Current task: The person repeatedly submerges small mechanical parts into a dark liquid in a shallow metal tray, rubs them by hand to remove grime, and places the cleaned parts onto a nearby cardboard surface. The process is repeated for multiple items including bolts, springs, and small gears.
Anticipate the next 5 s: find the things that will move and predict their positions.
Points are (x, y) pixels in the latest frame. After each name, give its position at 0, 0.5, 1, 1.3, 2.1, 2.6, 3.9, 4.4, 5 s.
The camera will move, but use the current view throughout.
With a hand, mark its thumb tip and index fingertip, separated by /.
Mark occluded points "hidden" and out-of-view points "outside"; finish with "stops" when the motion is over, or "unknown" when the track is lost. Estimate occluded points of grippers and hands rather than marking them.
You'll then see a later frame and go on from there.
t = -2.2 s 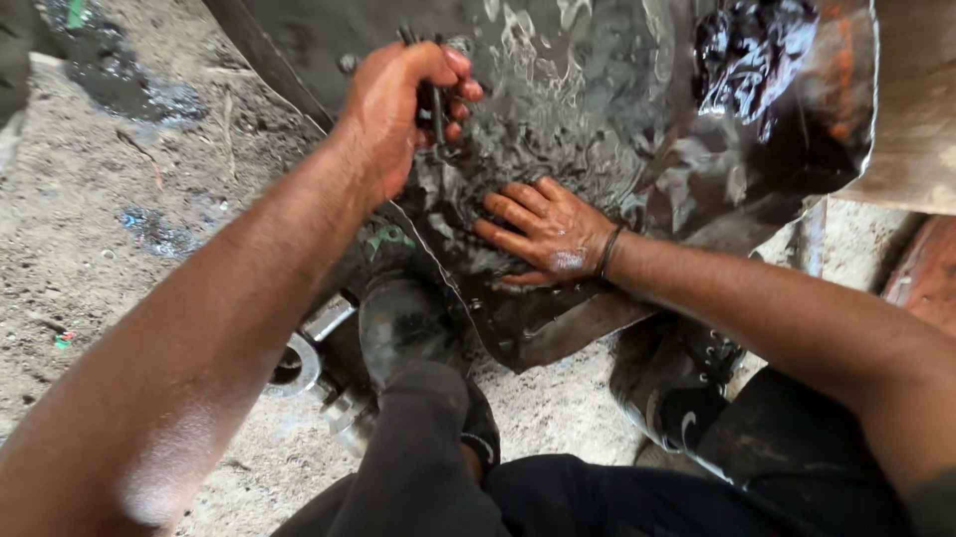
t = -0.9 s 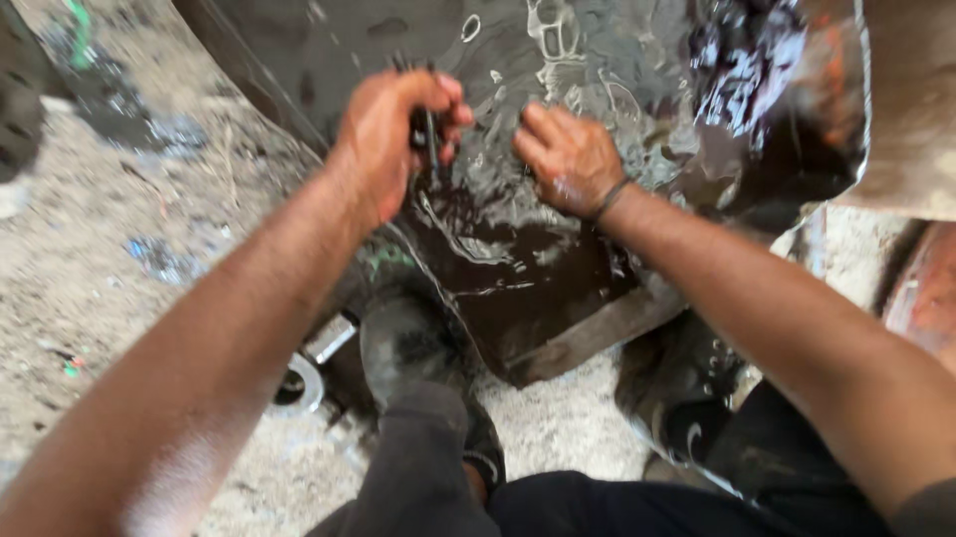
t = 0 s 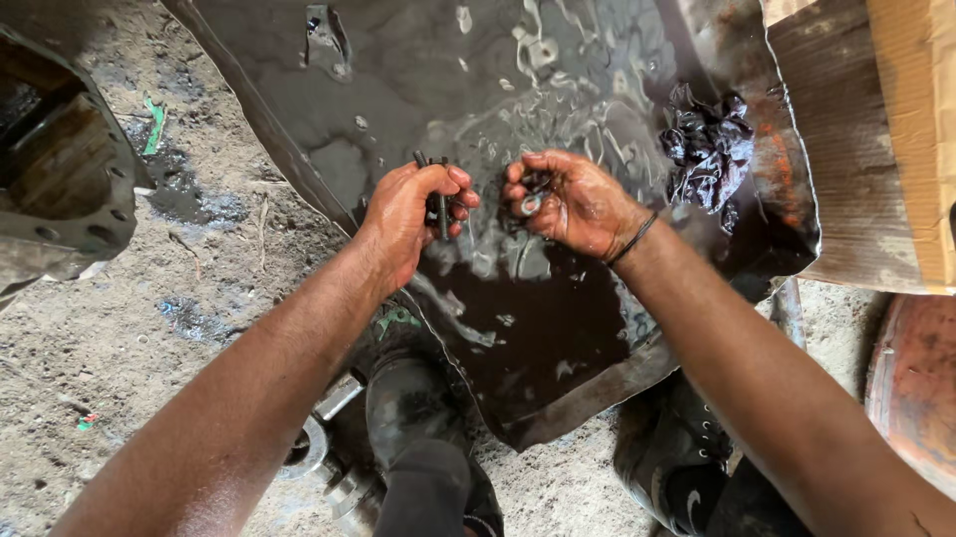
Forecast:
left hand: (450, 183)/(458, 182) (448, 183)/(456, 184) (449, 191)/(457, 191) (449, 182)/(460, 186) (429, 162)/(455, 163) (427, 165)/(449, 183) (420, 159)/(438, 174) (428, 162)/(444, 176) (446, 161)/(461, 178)
right hand: (530, 152)/(518, 175) (524, 185)/(518, 173) (561, 153)/(560, 136) (537, 147)/(531, 128) (491, 153)/(430, 168) (529, 144)/(513, 146) (458, 221)/(460, 206) (467, 196)/(468, 191) (218, 343)/(211, 275)

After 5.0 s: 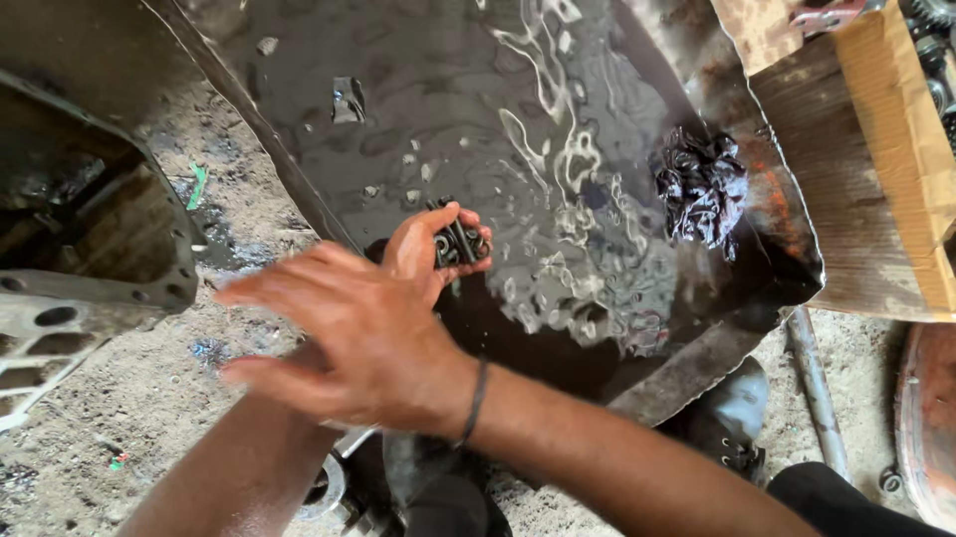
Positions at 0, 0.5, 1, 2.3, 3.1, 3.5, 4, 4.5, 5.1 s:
bunch of steel bolts and washers: (456, 242) (485, 209) (519, 175) outside outside outside outside stops
left hand: (451, 205)/(466, 220) (492, 179)/(499, 183) (516, 122)/(515, 143) (440, 152)/(439, 39) (426, 178)/(426, 81) (418, 167)/(427, 88) (409, 153)/(428, 88) stops
right hand: (240, 375)/(237, 314) (536, 167)/(499, 174) (530, 145)/(506, 140) outside outside outside outside outside outside

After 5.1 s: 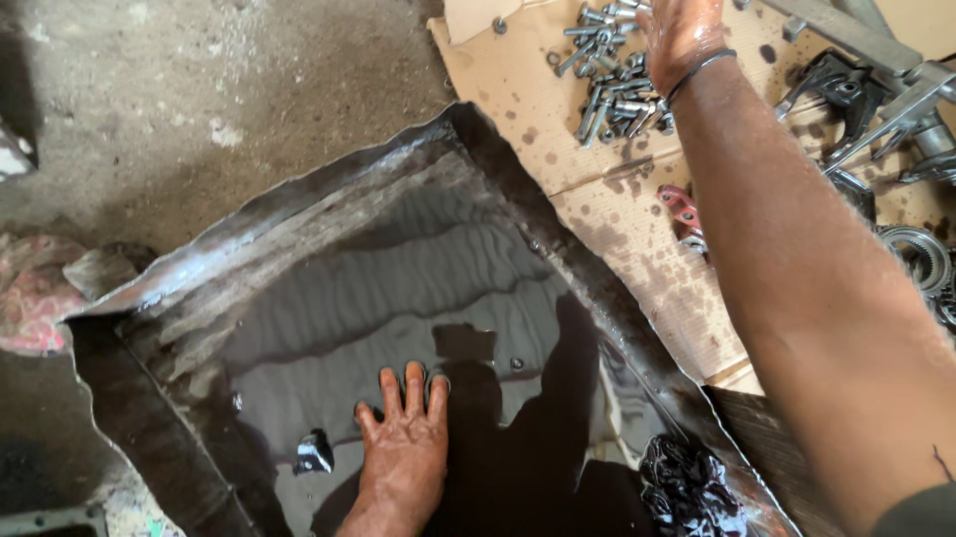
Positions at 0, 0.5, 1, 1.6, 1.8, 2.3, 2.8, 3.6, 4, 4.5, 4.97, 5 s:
left hand: (415, 455)/(432, 381) (430, 400)/(437, 341) (441, 484)/(447, 463) outside outside outside outside outside outside stops
right hand: outside (461, 263)/(469, 258) unknown

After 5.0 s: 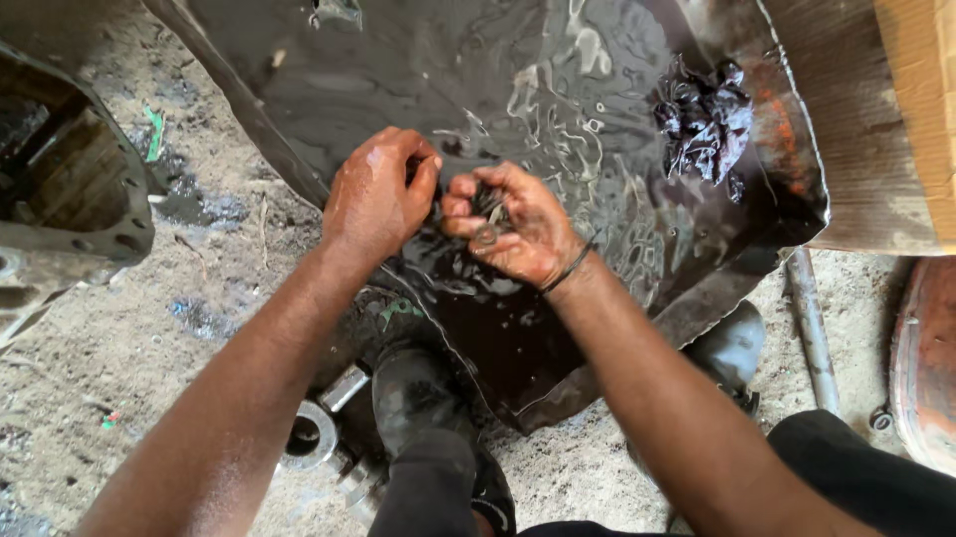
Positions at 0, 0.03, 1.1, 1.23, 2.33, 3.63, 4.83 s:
handful of small springs and metal parts: (491, 212) (487, 212) (491, 201) (492, 196) (483, 171) (492, 179) (491, 181)
left hand: (432, 161)/(424, 160) (432, 161)/(424, 160) (401, 123)/(412, 130) (394, 112)/(405, 119) (455, 165)/(445, 149) (477, 209)/(477, 177) (478, 191)/(459, 168)
right hand: (487, 172)/(477, 193) (488, 171)/(479, 192) (573, 115)/(429, 155) (584, 110)/(432, 142) (596, 89)/(431, 118) (603, 103)/(447, 119) (599, 100)/(443, 121)

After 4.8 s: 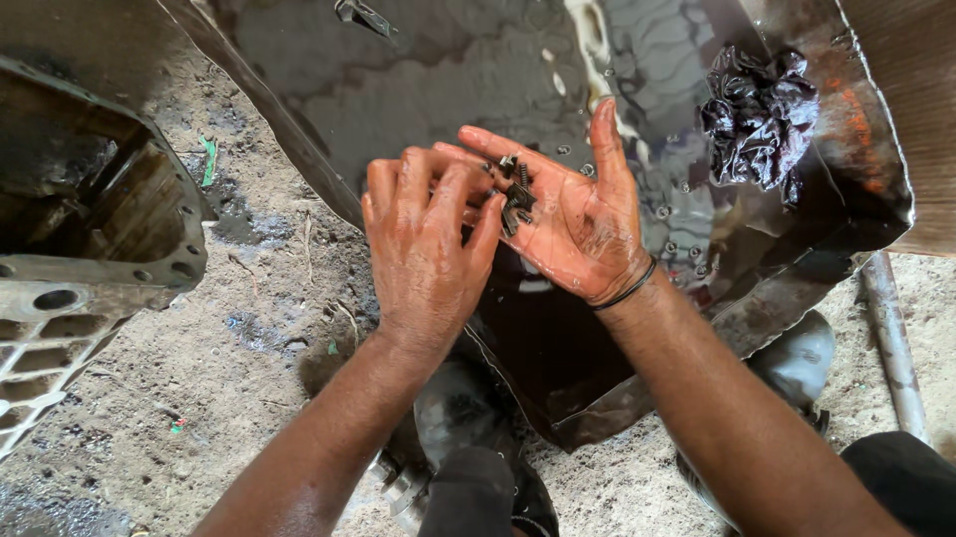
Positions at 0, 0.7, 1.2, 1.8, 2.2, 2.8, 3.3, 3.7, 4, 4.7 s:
handful of small springs and metal parts: (512, 192) (505, 202) (505, 214) (516, 209) (512, 215) (513, 209) (507, 205) (508, 201) (509, 199) (498, 216)
left hand: (500, 203)/(479, 182) (482, 207)/(471, 188) (464, 187)/(454, 184) (340, 159)/(345, 171) (371, 138)/(365, 142) (461, 191)/(454, 184) (416, 174)/(414, 174) (446, 184)/(452, 179) (461, 196)/(457, 188) (286, 159)/(269, 129)
right hand: (621, 107)/(464, 136) (540, 132)/(460, 164) (512, 169)/(466, 170) (503, 195)/(480, 177) (502, 184)/(474, 180) (497, 182)/(467, 175) (489, 185)/(458, 170) (495, 178)/(470, 156) (487, 182)/(474, 152) (485, 199)/(451, 184)

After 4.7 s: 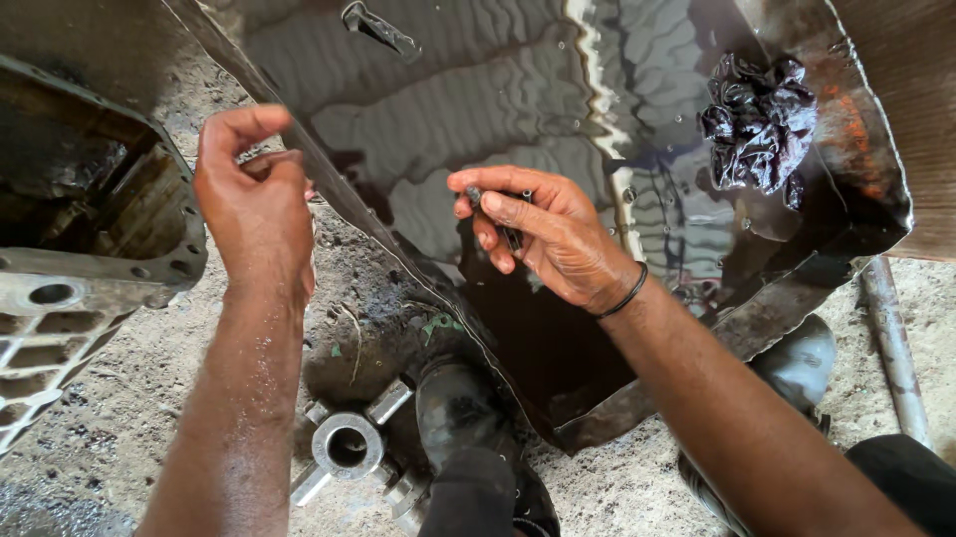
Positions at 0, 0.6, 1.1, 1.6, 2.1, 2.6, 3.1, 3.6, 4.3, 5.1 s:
handful of small springs and metal parts: (506, 218) (510, 207) (514, 212) (511, 217) (543, 191) (558, 188) (552, 141) (546, 130) (528, 130) outside
left hand: (298, 153)/(282, 122) (433, 196)/(448, 192) (457, 232)/(465, 219) (445, 190)/(446, 191) (264, 149)/(266, 160) (269, 152)/(268, 160) (252, 120)/(253, 136) (249, 113)/(240, 126) (212, 88)/(90, 16) (461, 164)/(439, 43)
right hand: (494, 201)/(461, 184) (474, 224)/(466, 188) (476, 234)/(483, 189) (471, 250)/(476, 199) (544, 164)/(528, 170) (559, 141)/(539, 174) (578, 70)/(514, 72) (573, 57)/(491, 51) (539, 77)/(509, 77) outside

